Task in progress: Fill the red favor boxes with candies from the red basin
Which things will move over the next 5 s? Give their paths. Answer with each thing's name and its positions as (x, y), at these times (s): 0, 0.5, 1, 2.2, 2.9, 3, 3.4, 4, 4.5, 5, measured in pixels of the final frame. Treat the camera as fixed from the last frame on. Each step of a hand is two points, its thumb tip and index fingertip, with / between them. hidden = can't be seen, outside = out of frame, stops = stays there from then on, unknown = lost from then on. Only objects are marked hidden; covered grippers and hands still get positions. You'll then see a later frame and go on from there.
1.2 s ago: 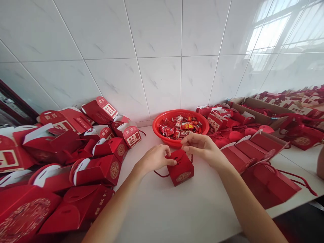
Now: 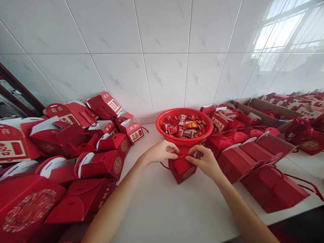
left hand: (179, 157)/(179, 155) (178, 159)/(178, 157) (178, 159)/(178, 157) (175, 140)/(178, 136) (181, 148)/(180, 135) (182, 154)/(180, 139) (181, 158)/(186, 154) (181, 160)/(185, 157) (183, 157)/(184, 155) (183, 161)/(185, 155)
right hand: (185, 156)/(189, 156) (185, 157)/(185, 157) (186, 158)/(185, 158) (189, 143)/(188, 145) (180, 145)/(184, 150) (180, 147)/(182, 152) (182, 151)/(181, 154) (181, 154)/(181, 152) (181, 150)/(182, 147) (189, 157)/(184, 152)

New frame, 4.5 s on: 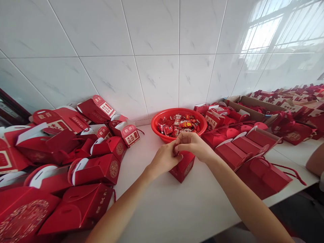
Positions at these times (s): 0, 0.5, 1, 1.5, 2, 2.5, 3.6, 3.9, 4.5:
left hand: (180, 156)/(180, 154) (179, 159)/(181, 154) (178, 159)/(183, 147) (178, 160)/(182, 149) (178, 159)/(184, 152) (177, 155)/(181, 154) (182, 171)/(186, 140) (184, 172)/(186, 143) (182, 159)/(185, 155)
right hand: (176, 149)/(177, 146) (185, 155)/(180, 150) (189, 155)/(186, 155) (188, 159)/(186, 157) (188, 157)/(185, 156) (183, 147)/(178, 147) (188, 146)/(179, 146) (185, 146)/(179, 148) (184, 149)/(180, 151)

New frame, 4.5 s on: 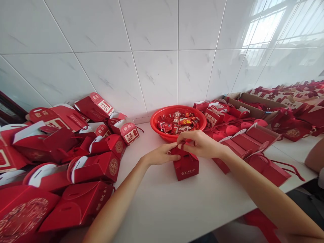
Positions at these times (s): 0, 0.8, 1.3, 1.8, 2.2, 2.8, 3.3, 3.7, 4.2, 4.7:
red favor box with gold round emblem: (186, 164) (187, 159) (193, 159) (220, 135) (268, 98) (267, 104) (258, 110) stops
left hand: (181, 157)/(184, 152) (181, 146)/(181, 138) (181, 142)/(174, 154) (190, 160)/(183, 165) (189, 161)/(183, 164) (190, 161)/(183, 165) (189, 161)/(183, 165) (190, 160)/(183, 165) (190, 161)/(184, 165) (186, 161)/(180, 167)
right hand: (184, 146)/(179, 148) (188, 143)/(182, 143) (194, 138)/(188, 139) (221, 105)/(218, 106) (264, 75)/(261, 76) (273, 85)/(269, 85) unknown

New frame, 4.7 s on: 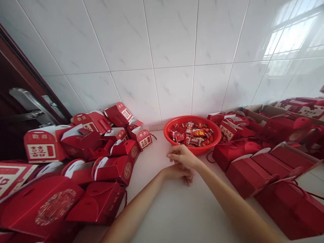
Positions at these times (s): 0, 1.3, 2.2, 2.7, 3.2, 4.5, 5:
red favor box with cream label: (143, 138) (171, 170) (172, 167) (172, 167) (173, 167) stops
left hand: (198, 176)/(191, 181) (178, 152)/(176, 160) (157, 154)/(166, 151) (168, 167)/(165, 157) (164, 178)/(165, 156) (167, 176)/(169, 156) (172, 164)/(171, 153)
right hand: (167, 156)/(169, 158) (182, 151)/(182, 162) (188, 165)/(186, 170) (189, 163)/(187, 167) (189, 166)/(187, 170) (189, 164)/(189, 171) (187, 160)/(192, 172)

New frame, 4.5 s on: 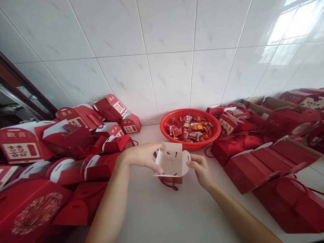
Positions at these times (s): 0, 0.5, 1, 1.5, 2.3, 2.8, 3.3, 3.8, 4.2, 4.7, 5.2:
red candy packet: hidden hidden hidden hidden (178, 126) (182, 122) (195, 139) (202, 141) (200, 143) stops
left hand: (163, 175)/(165, 152) (168, 162)/(167, 149) (168, 155)/(170, 146) (169, 146)/(170, 144) (180, 132)/(179, 130) (188, 126)/(185, 123) (190, 138)/(203, 140) (190, 141)/(209, 133) (197, 140)/(196, 128) (196, 150)/(199, 140) (198, 153)/(197, 143)
right hand: (186, 162)/(186, 168) (184, 157)/(189, 170) (190, 151)/(190, 169) (188, 150)/(188, 167) (186, 150)/(186, 167) (187, 150)/(188, 166) (205, 140)/(199, 151) (202, 146)/(200, 152) (198, 147)/(196, 148) (201, 143)/(200, 147) (201, 143)/(198, 146)

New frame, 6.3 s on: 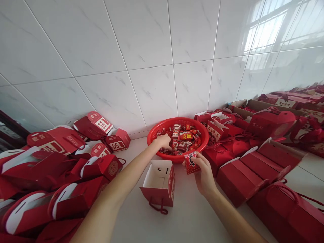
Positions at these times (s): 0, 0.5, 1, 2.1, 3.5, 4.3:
right hand: (191, 157)/(190, 159) (190, 158)/(189, 160) (190, 157)/(190, 159) (194, 154)/(194, 157) (195, 153)/(195, 157) (197, 152)/(195, 155)

